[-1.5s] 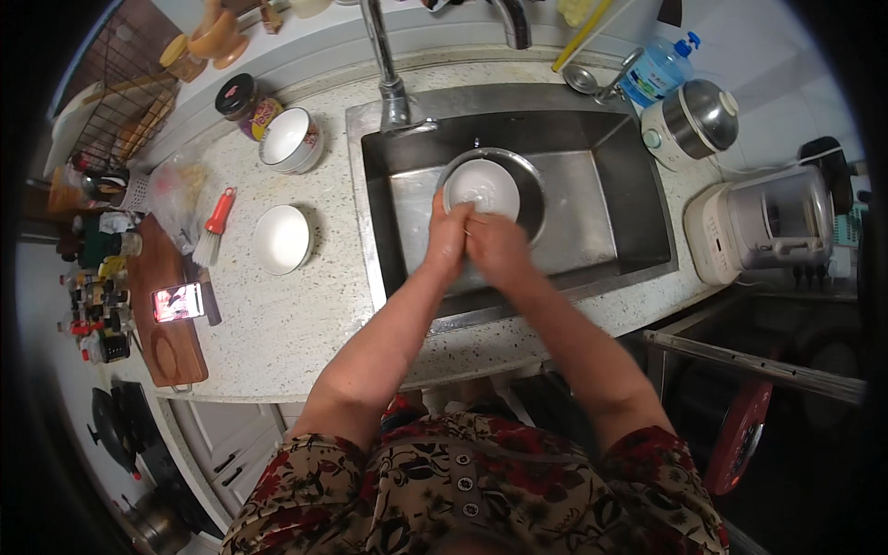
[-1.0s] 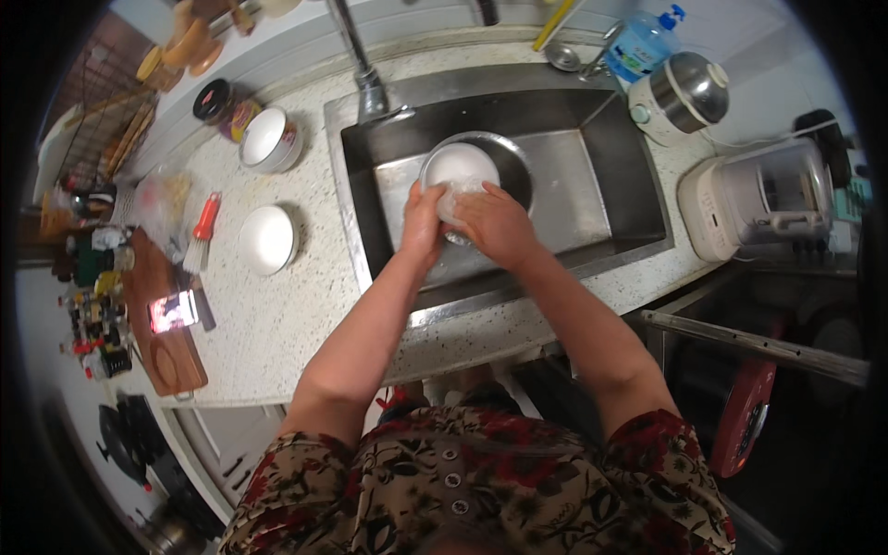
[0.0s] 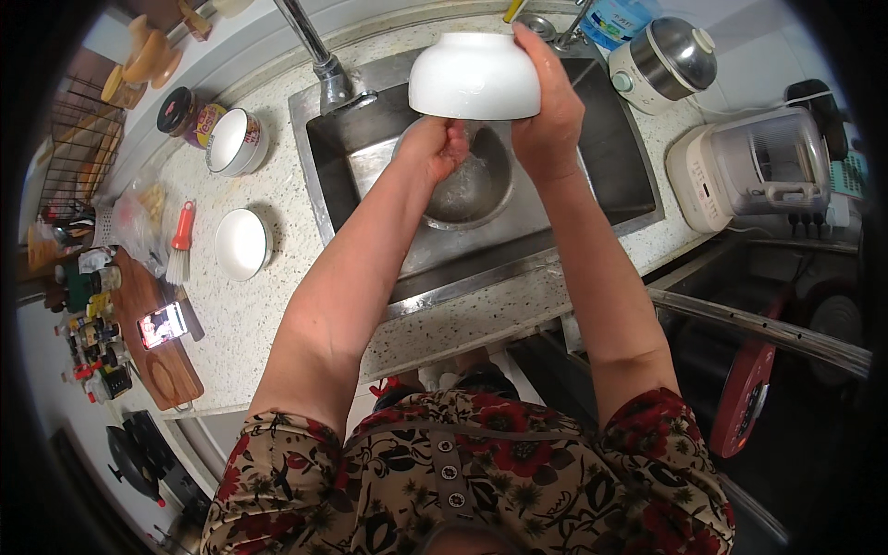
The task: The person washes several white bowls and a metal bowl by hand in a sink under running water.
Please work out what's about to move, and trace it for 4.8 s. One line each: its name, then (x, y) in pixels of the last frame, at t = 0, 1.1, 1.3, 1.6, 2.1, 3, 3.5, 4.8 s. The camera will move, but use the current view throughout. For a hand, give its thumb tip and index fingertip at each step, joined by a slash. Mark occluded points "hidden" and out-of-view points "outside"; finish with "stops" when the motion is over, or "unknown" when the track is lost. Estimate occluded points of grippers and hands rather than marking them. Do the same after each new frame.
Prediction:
white bowl with black lettering on rim: (475, 78) (463, 87) (475, 91) (473, 86) (475, 89) (426, 154) (432, 168) (420, 227)
left hand: (447, 102)/(455, 111) (371, 117)/(370, 99) (380, 114)/(377, 95) (374, 102)/(368, 83) (379, 92)/(370, 82) (409, 149)/(409, 146) (420, 168)/(420, 162) (395, 219)/(394, 215)
right hand: (521, 75)/(521, 31) (480, 113)/(468, 113) (490, 118)/(476, 117) (480, 114)/(471, 114) (486, 119)/(478, 116) (457, 174)/(457, 145) (452, 198)/(449, 195) (266, 238)/(280, 229)

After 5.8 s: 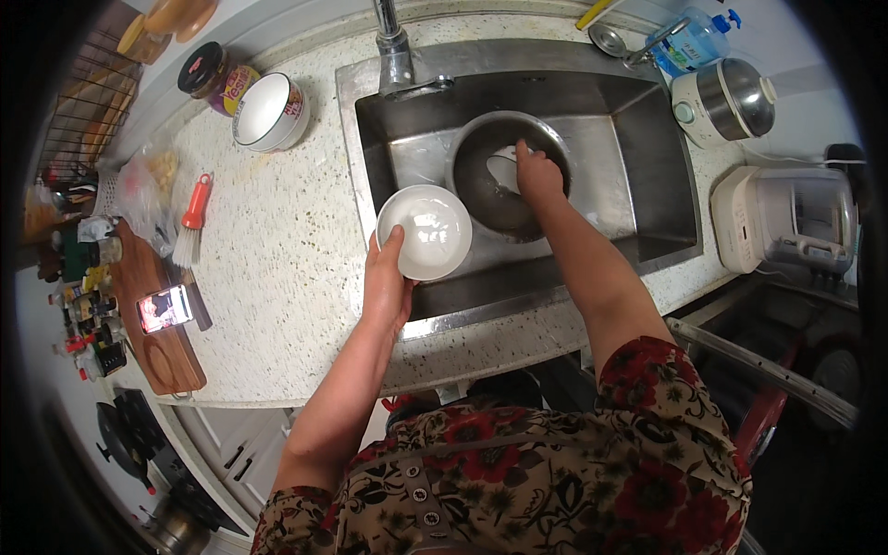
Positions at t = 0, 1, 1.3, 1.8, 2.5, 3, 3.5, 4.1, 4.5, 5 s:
white bowl with black lettering on rim: (425, 232) (416, 227) (417, 224) (411, 227) (425, 221) (452, 179) (563, 171) (476, 200) (411, 210) (421, 227)
white bowl with squirrel and leaf pattern: (508, 169) (507, 175) (515, 162) (477, 180) (517, 159) (533, 169) (522, 203) (521, 198) (515, 165) (487, 176)
left hand: (396, 225)/(399, 218) (385, 221)/(398, 218) (382, 215)/(393, 216) (377, 216)/(392, 213) (394, 213)/(411, 214) (436, 189)/(426, 160) (519, 172)/(563, 113) (457, 209)/(428, 141) (390, 213)/(398, 205) (396, 211)/(397, 206)
right hand: (527, 167)/(525, 147) (517, 195)/(519, 175) (534, 166)/(539, 152) (506, 193)/(503, 181) (550, 168)/(550, 137) (548, 186)/(552, 158) (526, 214)/(524, 191) (530, 219)/(527, 198) (525, 184)/(526, 168) (499, 187)/(509, 177)

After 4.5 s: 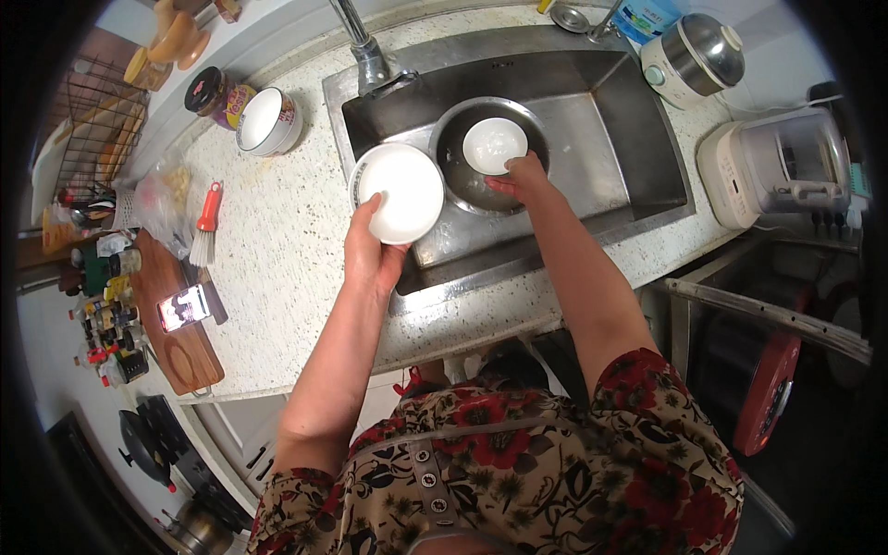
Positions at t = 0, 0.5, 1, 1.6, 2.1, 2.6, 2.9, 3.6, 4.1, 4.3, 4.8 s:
white bowl with black lettering on rim: (397, 193) (400, 196) (416, 71) (499, 43) (493, 43) (519, 34) (501, 25) (268, 98) (253, 115) (251, 117) (252, 123)
white bowl with squirrel and leaf pattern: (494, 146) (474, 162) (505, 152) (505, 152) (505, 152) (505, 152) (505, 152) (486, 164) (488, 165) (486, 165) (484, 157)
chrome faucet lever: (394, 85) (394, 85) (392, 87) (390, 89) (391, 93) (384, 100) (386, 95) (391, 83) stops
left hand: (376, 195)/(386, 191) (381, 193)/(385, 192) (400, 92)/(387, 79) (492, 73)/(507, 62) (477, 47)/(466, 38) (461, 33)/(498, 4) (468, 38)/(463, 24) (251, 124)/(252, 104) (229, 137)/(238, 131) (229, 141)/(230, 137) (231, 128)/(232, 147)
right hand: (510, 164)/(510, 150) (489, 172)/(498, 163) (413, 95)/(409, 83) (401, 106)/(401, 84) (401, 110)/(398, 91) (392, 120)/(394, 122) (395, 94)/(397, 73) (499, 162)/(502, 153) (502, 169)/(514, 153) (503, 173)/(515, 163) (506, 169)/(502, 159)

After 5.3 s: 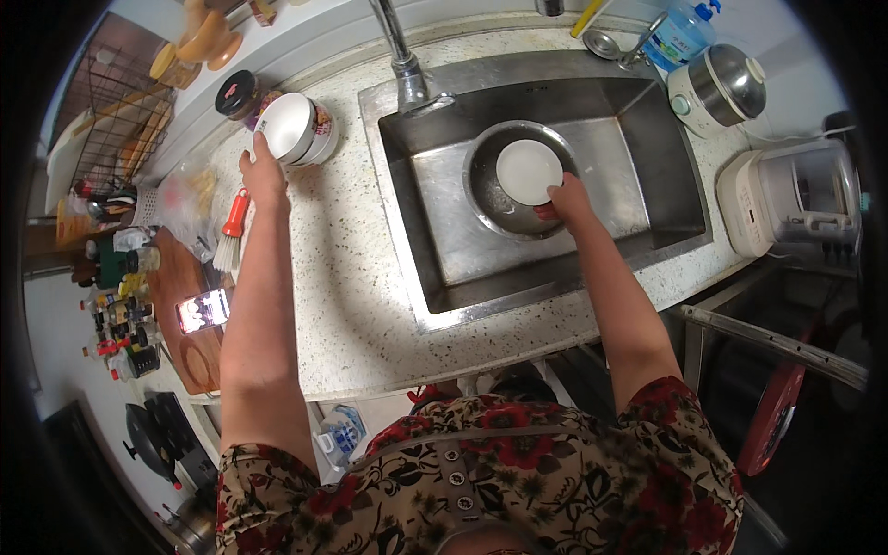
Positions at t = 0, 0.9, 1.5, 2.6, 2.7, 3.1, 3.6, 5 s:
white bowl with squirrel and leaf pattern: (529, 172) (535, 190) (539, 181) (537, 174) (536, 172) (534, 182) (538, 176) (580, 135)
left hand: (257, 135)/(253, 153) (490, 172)/(492, 167) (497, 166)/(498, 161) (492, 166)/(490, 160) (495, 163)/(491, 155) (495, 176)/(487, 169) (488, 166)/(488, 159) (459, 112)/(432, 81)
right hand: (552, 189)/(547, 179) (535, 218)/(537, 194) (498, 214)/(501, 205) (510, 206)/(504, 197) (519, 204)/(512, 195) (505, 210)/(497, 206) (498, 210)/(496, 198) (568, 151)/(556, 138)

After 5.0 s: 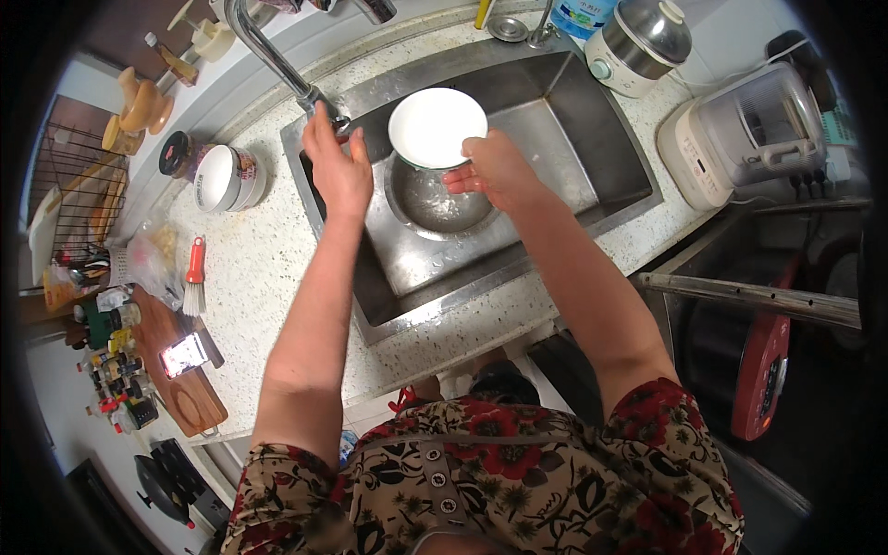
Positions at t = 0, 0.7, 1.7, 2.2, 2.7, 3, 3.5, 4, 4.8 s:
white bowl with squirrel and leaf pattern: (437, 128) (444, 89) (438, 101) (458, 145) (433, 173) stops
left hand: (358, 132)/(327, 110) (352, 138)/(344, 132) (359, 119)/(342, 124) (411, 156)/(414, 158) (409, 171)/(417, 168) (409, 178)/(412, 172) (415, 180)/(413, 173) (411, 183)/(412, 177) (406, 182)/(406, 180)
right hand: (466, 144)/(458, 134) (464, 111)/(454, 110) (464, 120)/(459, 115) (475, 169)/(466, 157) (451, 207)/(441, 198) (440, 217)/(437, 209) (440, 217)/(433, 207) (434, 223)/(430, 211) (425, 222)/(418, 207)

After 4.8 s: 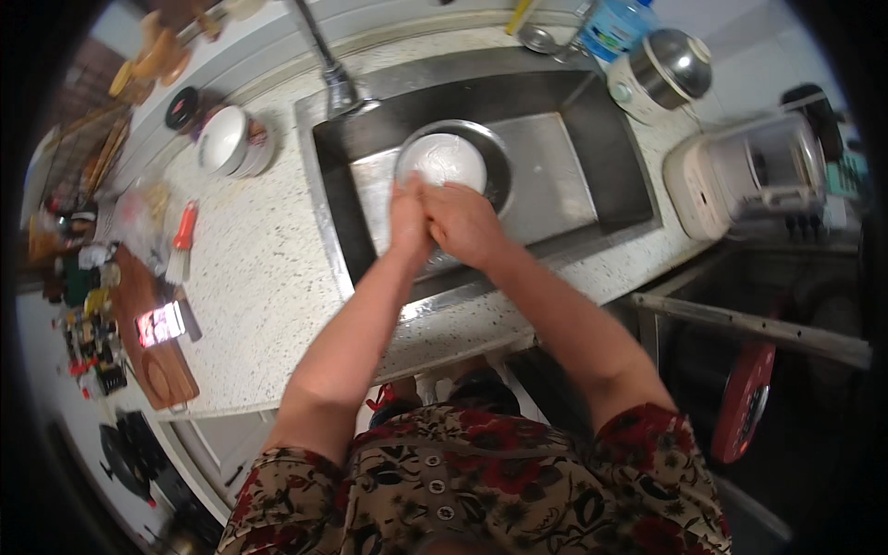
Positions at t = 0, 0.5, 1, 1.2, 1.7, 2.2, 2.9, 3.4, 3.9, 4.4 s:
white bowl with squirrel and leaf pattern: (444, 172) (441, 171) (444, 167) (433, 172) (463, 154) (483, 72) (478, 101) (450, 124) (432, 147) (425, 147)
left hand: (420, 171)/(418, 170) (419, 168)/(420, 164) (422, 171)/(421, 167) (398, 161)/(414, 164) (404, 151)/(444, 148) (445, 121)/(453, 142) (447, 153)/(430, 145) (457, 255)/(446, 211) (435, 303)/(430, 240) unknown
right hand: (434, 214)/(428, 199) (428, 218)/(424, 201) (438, 212)/(431, 194) (452, 203)/(451, 179) (483, 165)/(477, 165) (531, 101)/(536, 50) (518, 103)/(521, 55) (506, 125)/(484, 77) (489, 148)/(458, 96) (487, 140)/(445, 88)

